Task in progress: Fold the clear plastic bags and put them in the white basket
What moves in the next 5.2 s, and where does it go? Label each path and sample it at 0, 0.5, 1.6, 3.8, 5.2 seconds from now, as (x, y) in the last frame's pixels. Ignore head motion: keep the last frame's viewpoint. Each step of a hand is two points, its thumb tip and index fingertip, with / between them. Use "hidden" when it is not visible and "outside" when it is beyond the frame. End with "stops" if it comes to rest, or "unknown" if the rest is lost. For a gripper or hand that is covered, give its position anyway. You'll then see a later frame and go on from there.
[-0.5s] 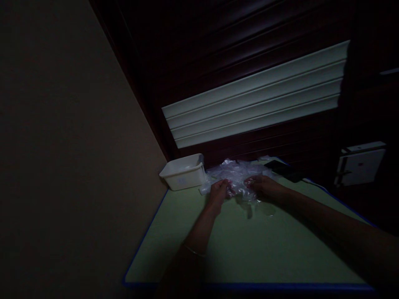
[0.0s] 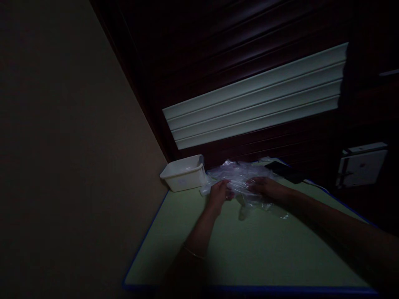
clear plastic bag: (249, 197) (247, 201) (246, 193) (250, 200) (233, 194)
left hand: (229, 180)/(231, 182) (225, 178)/(227, 180) (229, 181)/(232, 188) (235, 181)/(235, 183) (215, 173)/(218, 178)

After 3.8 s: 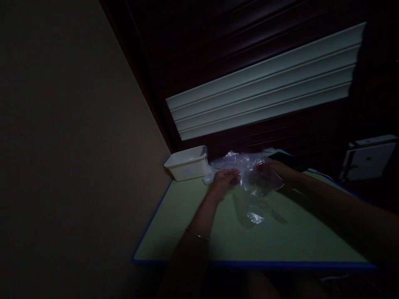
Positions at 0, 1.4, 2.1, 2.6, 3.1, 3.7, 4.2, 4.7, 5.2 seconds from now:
clear plastic bag: (253, 188) (236, 182) (239, 172) (239, 164) (248, 199) (250, 199) (253, 208) (252, 210) (251, 210)
left hand: (238, 170)/(238, 172) (218, 162)/(221, 167) (234, 157)/(233, 159) (230, 167)/(235, 161) (230, 202)/(236, 195) (233, 208)/(237, 201) (233, 207)/(234, 207) (230, 196)/(231, 193) (225, 187)/(224, 181)

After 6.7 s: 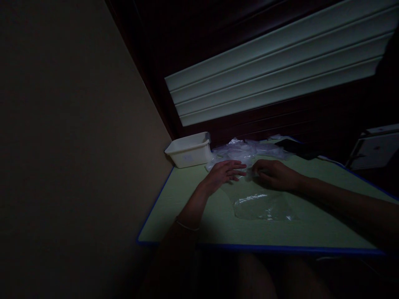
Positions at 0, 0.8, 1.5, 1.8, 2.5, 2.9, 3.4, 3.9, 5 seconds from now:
left hand: (235, 162)/(242, 164) (232, 161)/(237, 160) (238, 165)/(243, 175) (239, 173)/(242, 173) (241, 177)/(234, 159) (238, 170)/(240, 165) (235, 176)/(241, 162) (239, 174)/(242, 168) (240, 180)/(248, 181)
right hand: (259, 175)/(255, 174) (258, 165)/(259, 166) (259, 166)/(256, 166) (262, 180)/(251, 175) (258, 166)/(259, 168) (260, 163)/(261, 165) (259, 164)/(260, 166) (259, 164)/(259, 166) (264, 175)/(260, 178)

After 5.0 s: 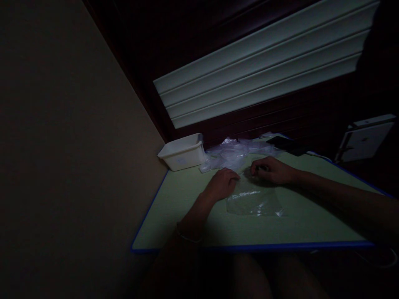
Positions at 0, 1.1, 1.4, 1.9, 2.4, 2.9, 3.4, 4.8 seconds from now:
left hand: (234, 180)/(241, 180) (239, 183)/(246, 176) (239, 184)/(248, 177) (247, 183)/(252, 184) (246, 186)/(253, 187) (245, 186)/(253, 187) (246, 187)/(253, 187) (246, 187)/(253, 183)
right hand: (256, 173)/(253, 176) (256, 174)/(250, 170) (253, 174)/(249, 172) (252, 173)/(249, 171) (261, 152)/(260, 153) (258, 166)/(250, 155) (257, 161)/(253, 157) (260, 158)/(258, 163)

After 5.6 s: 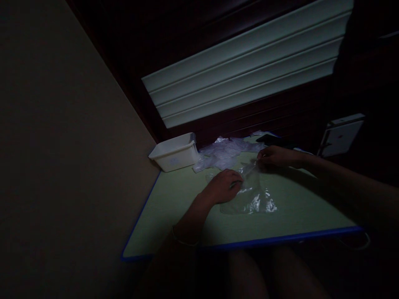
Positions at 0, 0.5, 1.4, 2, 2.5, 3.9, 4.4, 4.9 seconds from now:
right hand: (255, 162)/(261, 165) (258, 162)/(252, 162) (254, 158)/(259, 159) (251, 161)/(249, 157) (249, 156)/(250, 162) (258, 171)/(246, 160) (252, 174)/(244, 168) (255, 175)/(249, 175)

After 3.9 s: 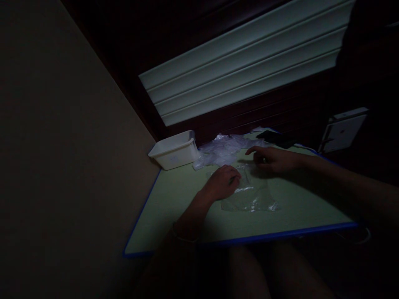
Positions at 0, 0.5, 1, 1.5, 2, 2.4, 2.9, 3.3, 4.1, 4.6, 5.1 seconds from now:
left hand: (238, 179)/(243, 180) (240, 180)/(245, 178) (242, 181)/(246, 179) (241, 182)/(249, 170) (242, 182)/(248, 178) (243, 182)/(248, 178) (243, 182)/(248, 179) (242, 183)/(248, 178) (242, 181)/(249, 178) (206, 173)/(207, 170) (210, 171)/(211, 174)
right hand: (257, 167)/(246, 157) (252, 170)/(244, 165) (255, 172)/(249, 172) (257, 175)/(249, 174) (254, 156)/(252, 157) (254, 159)/(255, 161) (256, 152)/(260, 157) (254, 147)/(259, 155) (249, 171)/(245, 172) (248, 176)/(244, 177) (247, 176)/(244, 177)

